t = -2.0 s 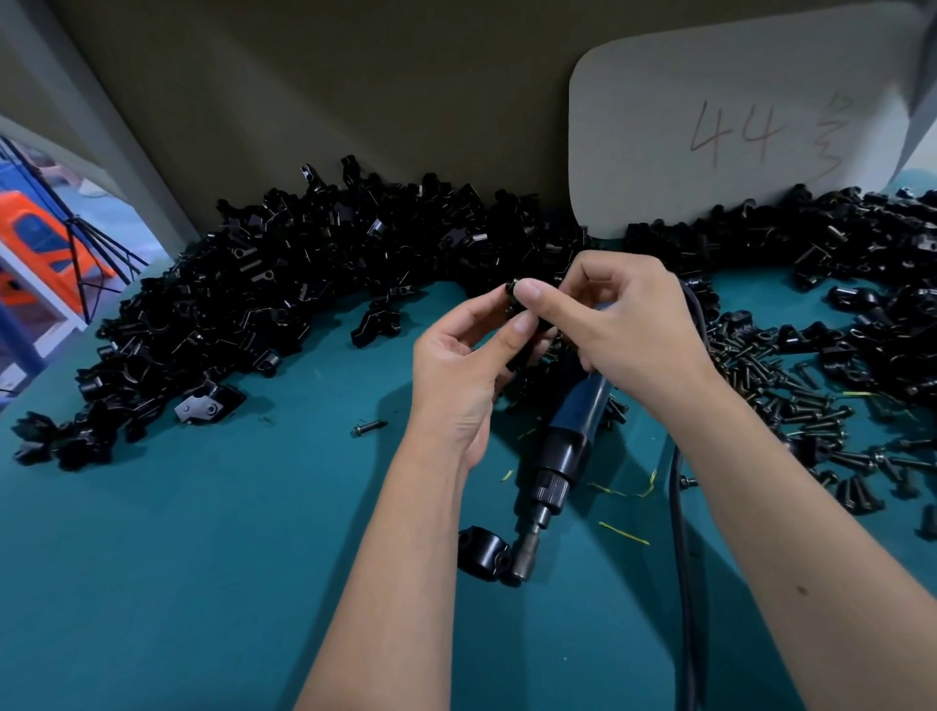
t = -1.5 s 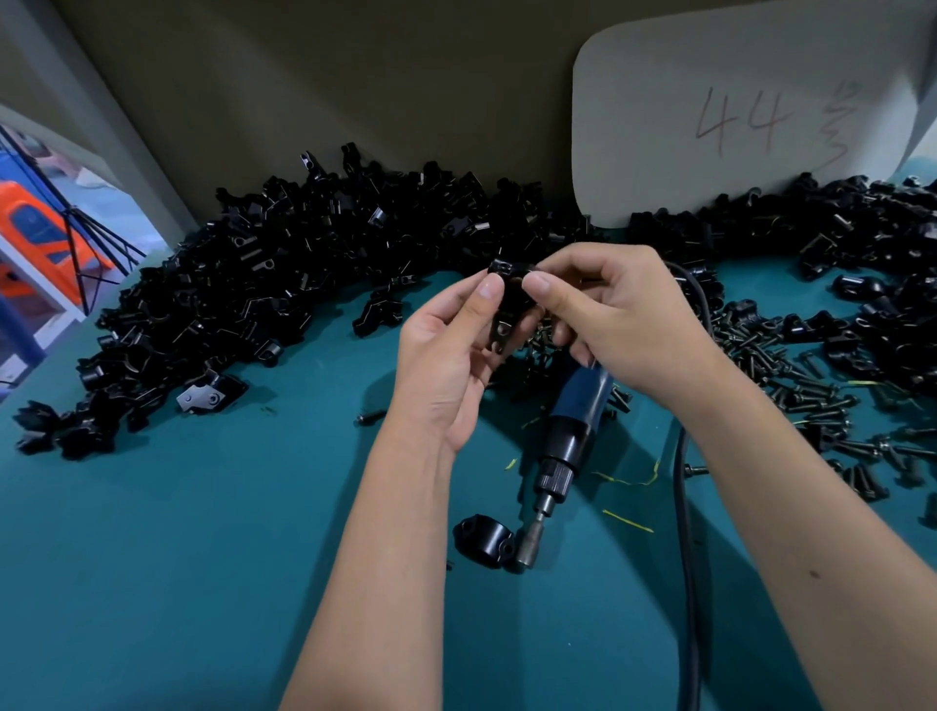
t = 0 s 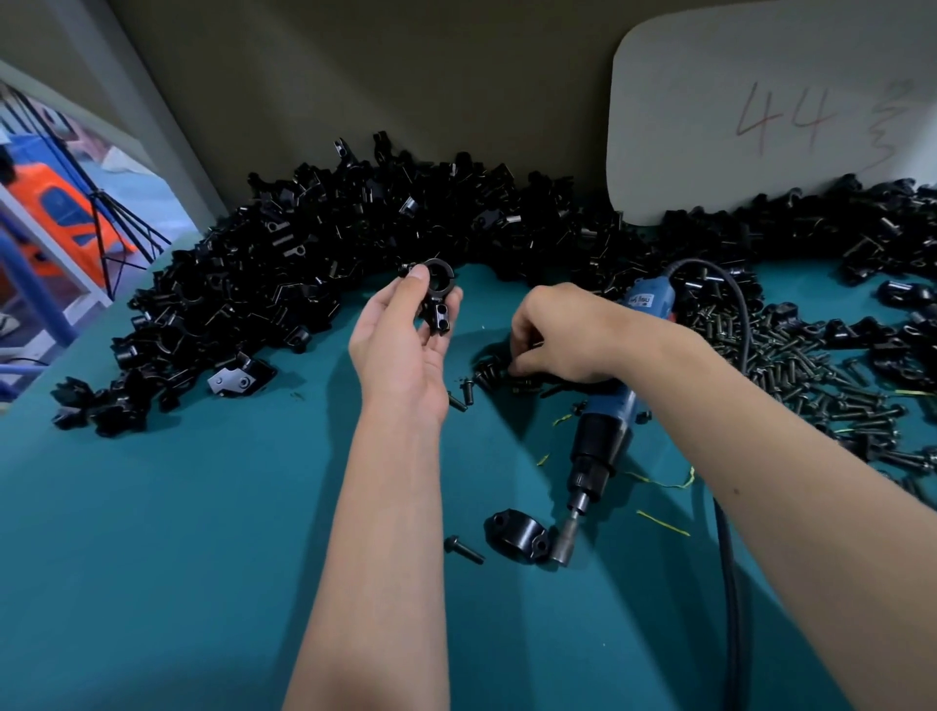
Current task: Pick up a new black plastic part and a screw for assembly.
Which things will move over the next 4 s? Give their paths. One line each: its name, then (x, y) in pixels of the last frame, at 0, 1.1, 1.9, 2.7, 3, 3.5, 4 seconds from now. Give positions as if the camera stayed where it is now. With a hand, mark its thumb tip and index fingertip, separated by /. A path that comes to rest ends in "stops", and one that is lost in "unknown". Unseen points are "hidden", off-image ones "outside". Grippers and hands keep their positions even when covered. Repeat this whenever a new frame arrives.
black clamp cap: (435, 268) (574, 305) (563, 289) (572, 293) (573, 312) (575, 313) (568, 306)
black clamp base with threaded socket: (436, 308) (579, 330) (557, 310) (553, 335) (551, 343) (557, 344) (547, 341)
dark metal screw: hidden (572, 295) (550, 277) (562, 275) (567, 283) (564, 284) (549, 285)
dark metal screw: hidden hidden (600, 287) (583, 280) (581, 282) (577, 286) (573, 290)
left hand: (429, 273)/(425, 278) (574, 323)/(571, 308) (580, 309)/(562, 297) (578, 303)/(592, 298) (579, 285)/(614, 297) (576, 293)/(621, 301) (564, 288)/(592, 299)
right hand: (508, 367)/(522, 364) (580, 290)/(597, 287) (603, 278)/(603, 268) (589, 275)/(582, 274) (578, 296)/(608, 307) (581, 282)/(593, 300) (582, 281)/(576, 288)

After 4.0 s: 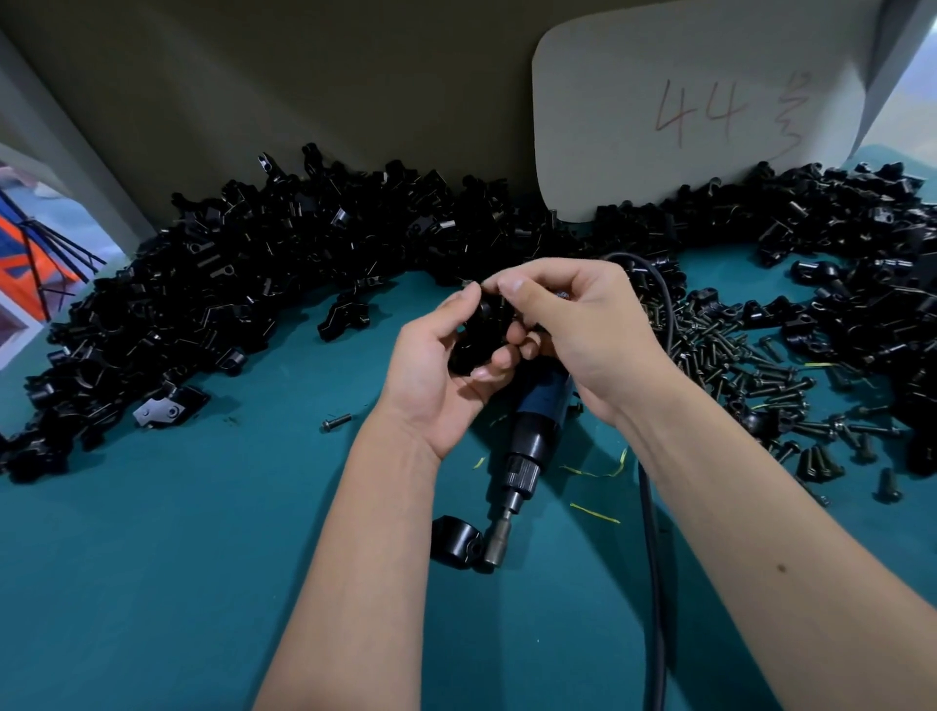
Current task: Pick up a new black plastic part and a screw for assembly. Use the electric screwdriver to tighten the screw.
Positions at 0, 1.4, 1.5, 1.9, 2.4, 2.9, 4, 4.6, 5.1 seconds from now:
blue electric screwdriver: (540, 409) (540, 409) (540, 409) (540, 409) (540, 409) (540, 409) (585, 295) (706, 284) (719, 274)
black clamp cap: (490, 308) (499, 297) (499, 297) (504, 287) (499, 299) (492, 305) (443, 319) (468, 361) (483, 372)
black clamp base with threaded socket: (473, 344) (495, 331) (495, 331) (505, 328) (503, 325) (498, 336) (443, 356) (450, 336) (471, 350)
dark metal screw: (470, 289) (489, 279) (489, 280) (494, 272) hidden hidden (451, 299) hidden hidden
dark metal screw: (492, 292) hidden hidden (508, 264) hidden hidden (461, 318) hidden hidden
left hand: (485, 291)/(514, 300) (501, 296)/(501, 290) (502, 297)/(502, 285) (523, 306)/(509, 279) (527, 316)/(497, 303) (517, 333)/(485, 311) (436, 296)/(446, 329) (477, 345)/(447, 351) (499, 363)/(478, 372)
right hand: (500, 283)/(493, 290) (503, 271)/(502, 278) (499, 270)/(503, 280) (508, 258)/(512, 265) (501, 262)/(530, 299) (511, 275)/(524, 307) (591, 239)/(602, 267) (700, 199)/(710, 236) (703, 204)/(713, 232)

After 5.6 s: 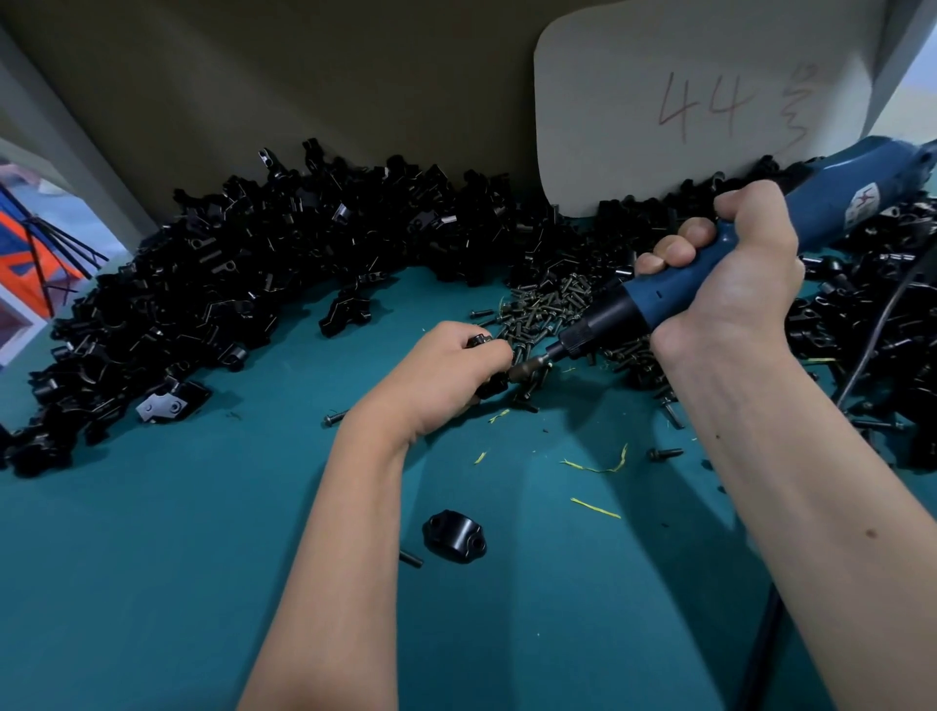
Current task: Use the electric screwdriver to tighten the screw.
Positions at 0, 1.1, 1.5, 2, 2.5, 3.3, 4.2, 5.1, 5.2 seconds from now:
blue electric screwdriver: (720, 262) (716, 252) (722, 234) (713, 244) (727, 257) (721, 268) (707, 288) stops
black clamp cap: (489, 369) (490, 374) (492, 383) (490, 377) (451, 344) (479, 370) (480, 371) stops
black clamp base with threaded socket: (477, 346) (480, 350) (482, 367) (479, 349) (440, 339) (481, 352) stops
left hand: (504, 361)/(476, 364) (506, 363)/(479, 366) (512, 360)/(493, 371) (505, 361)/(486, 371) (497, 337)/(459, 358) (531, 388)/(490, 378) (532, 389)/(491, 382) (514, 388)/(512, 387) (514, 387)/(511, 387)
right hand: (699, 208)/(716, 229) (693, 199)/(717, 218) (715, 153)/(729, 189) (692, 189)/(721, 211) (780, 149)/(754, 203) (737, 187)/(736, 225) (706, 224)/(717, 249) (697, 227)/(710, 254) (698, 227)/(710, 253)

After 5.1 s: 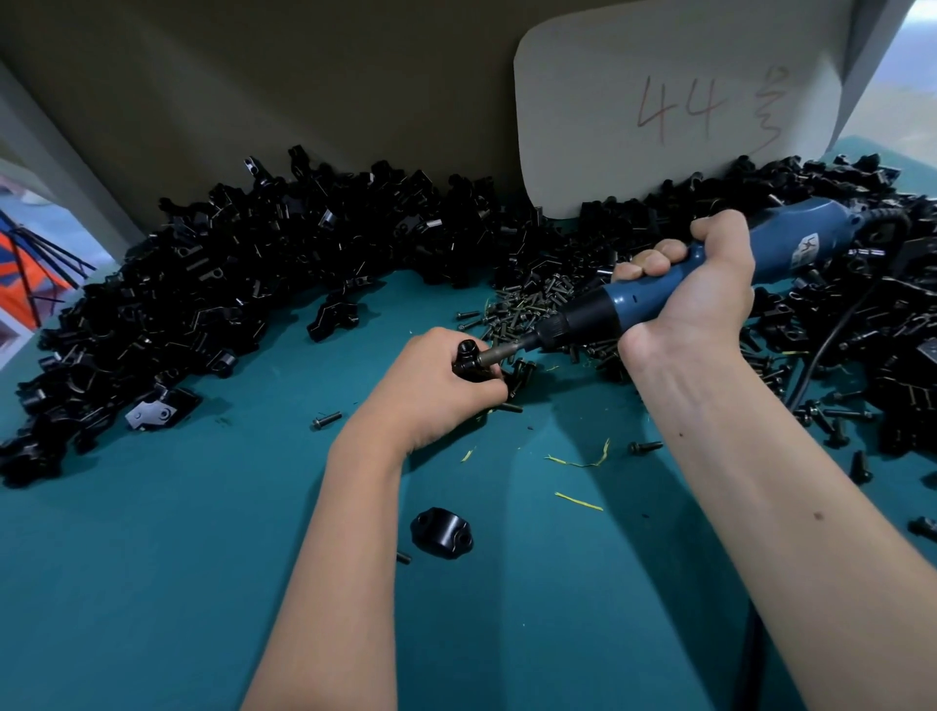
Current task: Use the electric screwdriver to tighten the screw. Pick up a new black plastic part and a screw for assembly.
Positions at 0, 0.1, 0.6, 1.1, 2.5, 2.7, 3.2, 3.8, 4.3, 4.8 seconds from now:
blue electric screwdriver: (676, 287) (676, 286) (678, 281) (679, 284) (638, 286) (571, 323) (541, 371) (539, 386) stops
black clamp cap: (471, 369) (472, 369) (473, 367) (470, 366) (404, 307) (418, 296) (469, 279) hidden hidden hidden
black clamp base with threaded socket: (467, 353) (467, 353) (469, 351) (467, 350) (399, 340) (420, 330) (467, 320) hidden hidden hidden
left hand: (499, 387)/(498, 386) (499, 386)/(497, 386) (500, 385)/(496, 388) (497, 382)/(491, 389) (399, 280)/(405, 316) (397, 300)/(423, 311) (445, 282)/(472, 289) (825, 253)/(840, 264) (707, 316)/(723, 299) (687, 262)/(713, 246)
right hand: (671, 227)/(683, 253) (671, 227)/(683, 252) (674, 224)/(683, 250) (676, 225)/(685, 250) (606, 227)/(623, 239) (548, 295)/(582, 278) (529, 261)/(561, 259) (871, 222)/outside (864, 260)/(789, 252) (717, 246)/(747, 225)

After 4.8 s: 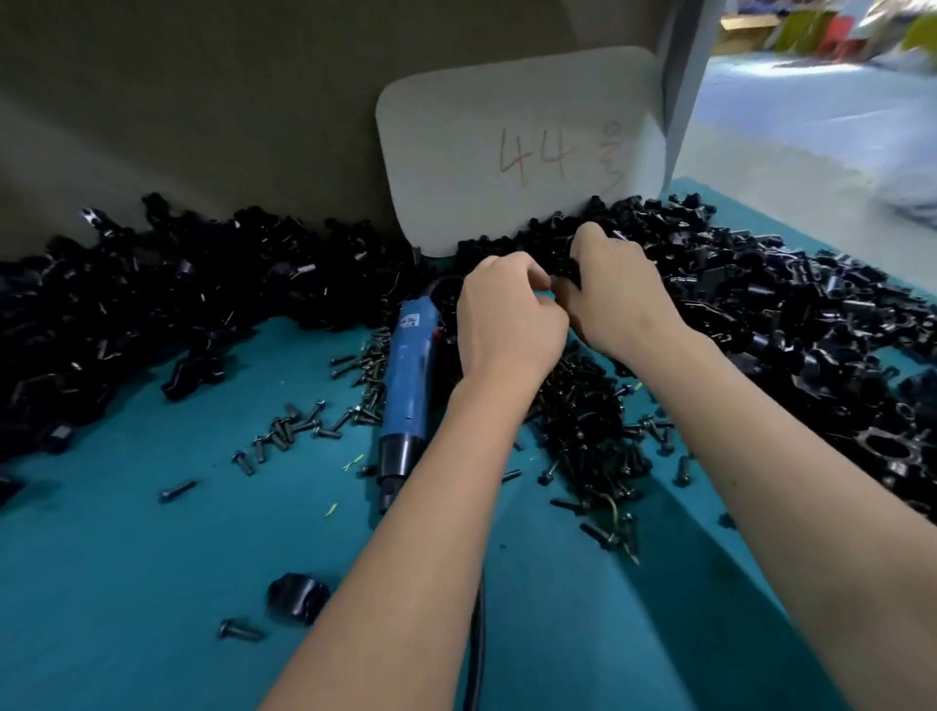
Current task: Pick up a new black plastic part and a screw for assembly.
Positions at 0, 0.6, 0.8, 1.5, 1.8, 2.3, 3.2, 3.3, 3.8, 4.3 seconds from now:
black clamp cap: (186, 378) (226, 360) (241, 353) (330, 368) (333, 372) (327, 343) (212, 344) (202, 347) (228, 347) (318, 342)
black clamp base with threaded socket: hidden (357, 336) (371, 327) (365, 347) (353, 348) (338, 353) (208, 385) (197, 387) (219, 385) (300, 385)
left hand: (527, 299)/(548, 284) (221, 392)/(222, 358) (271, 343)/(260, 330) (351, 397)/(329, 351) (350, 391)/(344, 353) (323, 356)/(322, 332) (207, 344)/(203, 354) (197, 348)/(192, 360) (221, 346)/(219, 356) (313, 354)/(314, 342)
right hand: (558, 281)/(579, 263) (331, 357)/(327, 340) (369, 352)/(354, 319) (382, 364)/(361, 329) (366, 363)/(353, 328) (345, 349)/(336, 319) (311, 398)/(293, 383) (311, 424)/(305, 409) (324, 404)/(331, 406) (384, 325)/(363, 326)

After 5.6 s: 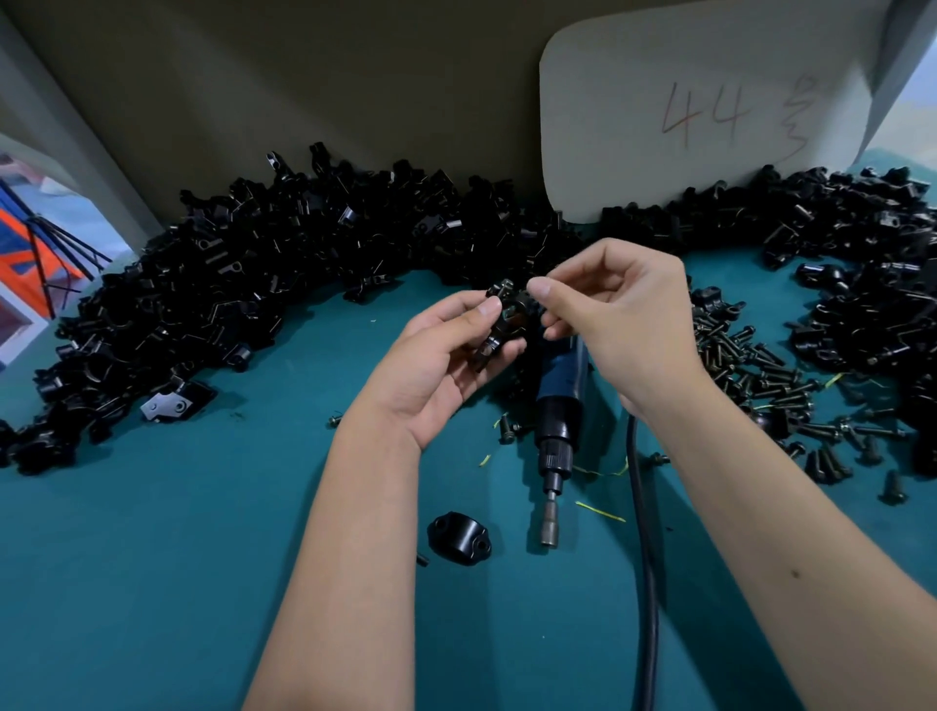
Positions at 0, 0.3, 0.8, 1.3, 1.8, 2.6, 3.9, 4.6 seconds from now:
dark metal screw: (505, 289) (499, 282) (489, 274) (498, 273) (486, 283) hidden hidden (501, 277)
dark metal screw: hidden hidden (536, 311) (537, 265) (524, 288) (521, 284) (526, 279) (530, 270)
left hand: (499, 307)/(507, 303) (495, 301)/(504, 300) (491, 294)/(502, 289) (501, 295)/(519, 293) (508, 287)/(524, 290) (515, 285)/(551, 292) (501, 276)/(538, 280) (524, 310)/(523, 294)
right hand: (532, 283)/(551, 287) (537, 264)/(557, 274) (530, 274)/(516, 273) (538, 267)/(529, 279) (525, 280)/(505, 286) (524, 277)/(531, 300) (534, 275)/(513, 270) (528, 270)/(544, 291)

